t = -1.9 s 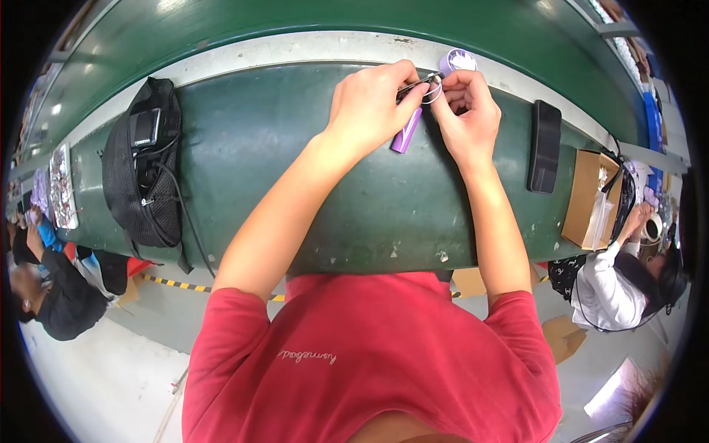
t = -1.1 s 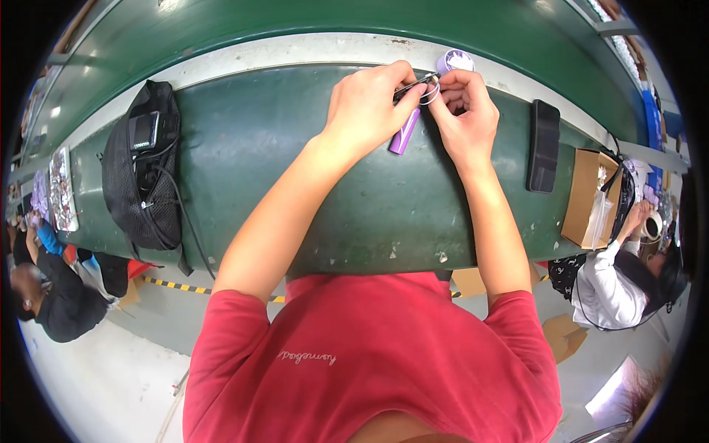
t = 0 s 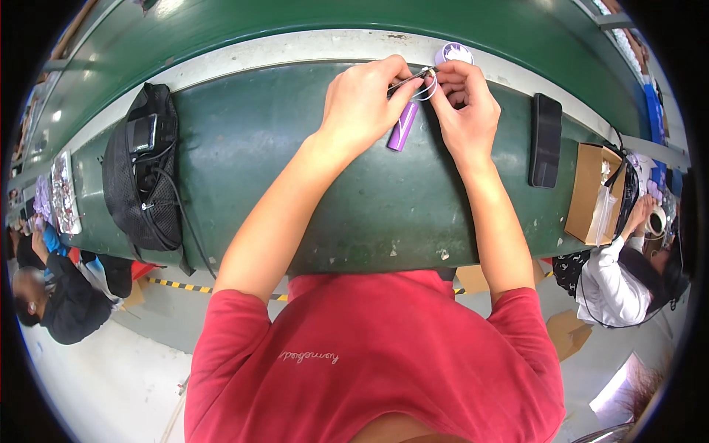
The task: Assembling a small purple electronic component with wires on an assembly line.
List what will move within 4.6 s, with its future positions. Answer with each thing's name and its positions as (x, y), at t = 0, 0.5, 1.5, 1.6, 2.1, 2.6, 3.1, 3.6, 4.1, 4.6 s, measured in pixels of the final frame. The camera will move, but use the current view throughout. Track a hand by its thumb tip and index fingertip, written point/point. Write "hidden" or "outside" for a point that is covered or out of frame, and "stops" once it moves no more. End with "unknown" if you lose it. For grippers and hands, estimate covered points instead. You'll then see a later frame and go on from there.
right hand: (427, 81)/(440, 67) (425, 81)/(440, 72) (427, 81)/(444, 76) stops

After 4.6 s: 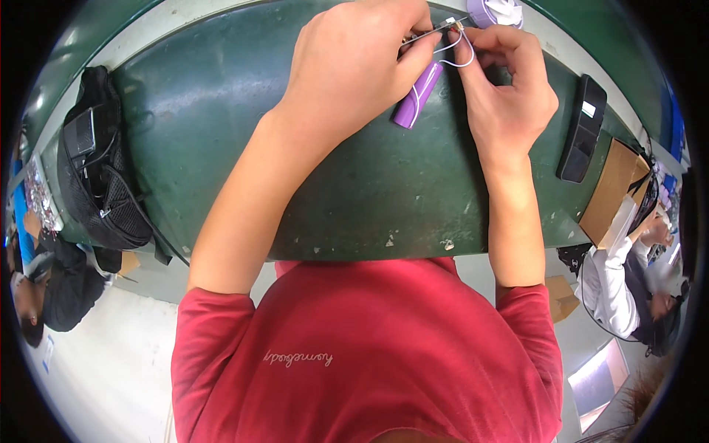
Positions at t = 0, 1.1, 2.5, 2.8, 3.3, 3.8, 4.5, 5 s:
purple battery with white wires and black circuit board: (430, 71) (425, 75) (423, 69) (425, 68) (428, 77) (428, 86) stops
left hand: (434, 38)/(410, 32) (425, 45)/(408, 44) (429, 30)/(408, 35) (435, 23)/(417, 32) (430, 28)/(406, 21) (433, 34)/(410, 26) (439, 33)/(417, 26) (443, 36)/(421, 29)
right hand: (454, 36)/(478, 32) (452, 46)/(470, 50) (462, 32)/(481, 26) (467, 30)/(475, 19) (463, 34)/(482, 17) (466, 34)/(495, 20) (465, 37)/(498, 29) (458, 39)/(489, 31)

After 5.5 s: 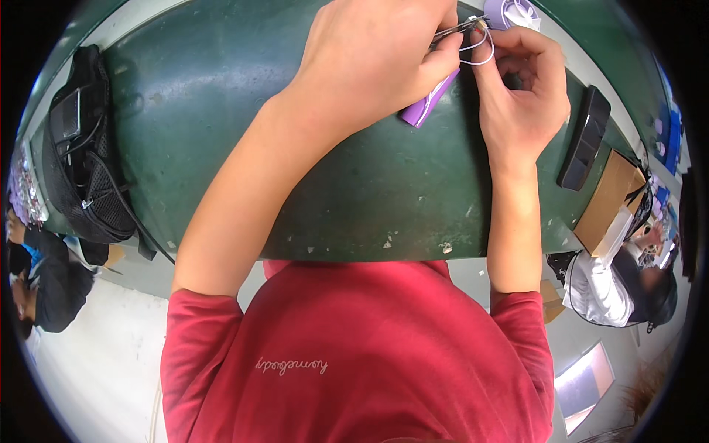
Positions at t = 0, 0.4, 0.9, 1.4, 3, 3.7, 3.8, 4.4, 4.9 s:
left hand: (463, 37)/(443, 24) (457, 37)/(434, 23) (457, 34)/(431, 22) (455, 36)/(431, 23) (454, 48)/(432, 33) stops
right hand: (473, 37)/(498, 30) (478, 32)/(500, 28) (475, 32)/(495, 25) (476, 34)/(492, 27) (469, 40)/(483, 34) stops

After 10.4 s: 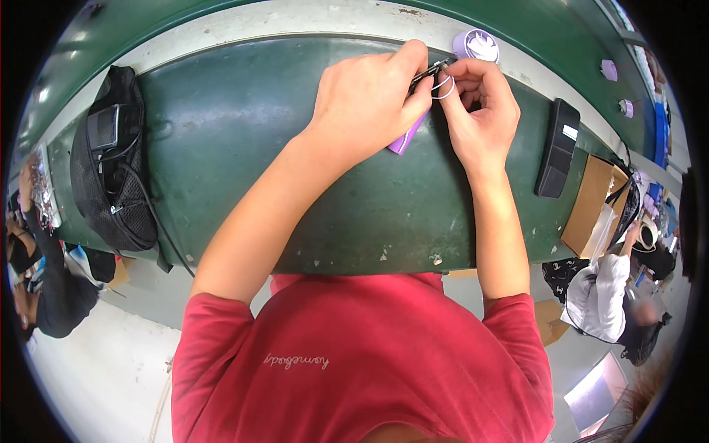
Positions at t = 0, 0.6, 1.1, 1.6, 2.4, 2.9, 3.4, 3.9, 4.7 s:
purple battery with white wires and black circuit board: (422, 115) (422, 105) (414, 109) (409, 108) (404, 101) (400, 101) (380, 89) (385, 82) (406, 95)
left hand: (430, 86)/(411, 74) (423, 76)/(403, 68) (417, 79)/(399, 72) (418, 81)/(400, 73) (416, 76)/(396, 67) (412, 74)/(394, 65) (391, 65)/(374, 61) (395, 59)/(377, 54) (419, 69)/(402, 62)
right hand: (441, 79)/(451, 70) (442, 76)/(455, 69) (448, 77)/(474, 47) (442, 79)/(464, 51) unknown

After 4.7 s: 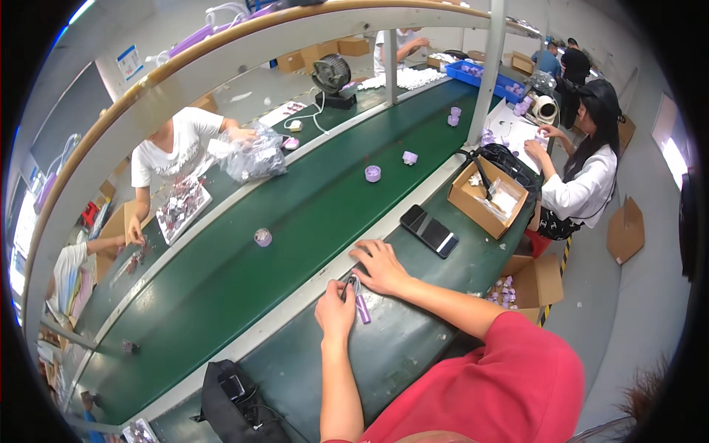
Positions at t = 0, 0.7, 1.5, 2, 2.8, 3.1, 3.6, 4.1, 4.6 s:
purple battery with white wires and black circuit board: (358, 299) (372, 293) (368, 285) (368, 283) hidden hidden (359, 302) (363, 300) (364, 299)
round lilac fan housing with white blades: (372, 173) (378, 167) (376, 247) (381, 257) (374, 258) (377, 240) (378, 249) hidden hidden
left hand: (350, 285)/(343, 289) (360, 276)/(355, 280) (357, 276)/(350, 278) (359, 274)/(350, 277) (373, 287)/(369, 280) (348, 283)/(341, 278) (346, 291)/(339, 287) (351, 284)/(343, 285) (350, 285)/(338, 282)
right hand: (356, 270)/(353, 253) (364, 170)/(371, 145) (365, 244)/(367, 242) (381, 262)/(370, 252) (370, 251)/(364, 250) (367, 252)/(373, 229) (398, 255)/(385, 253) (380, 275)/(376, 271) (358, 273)/(358, 263)

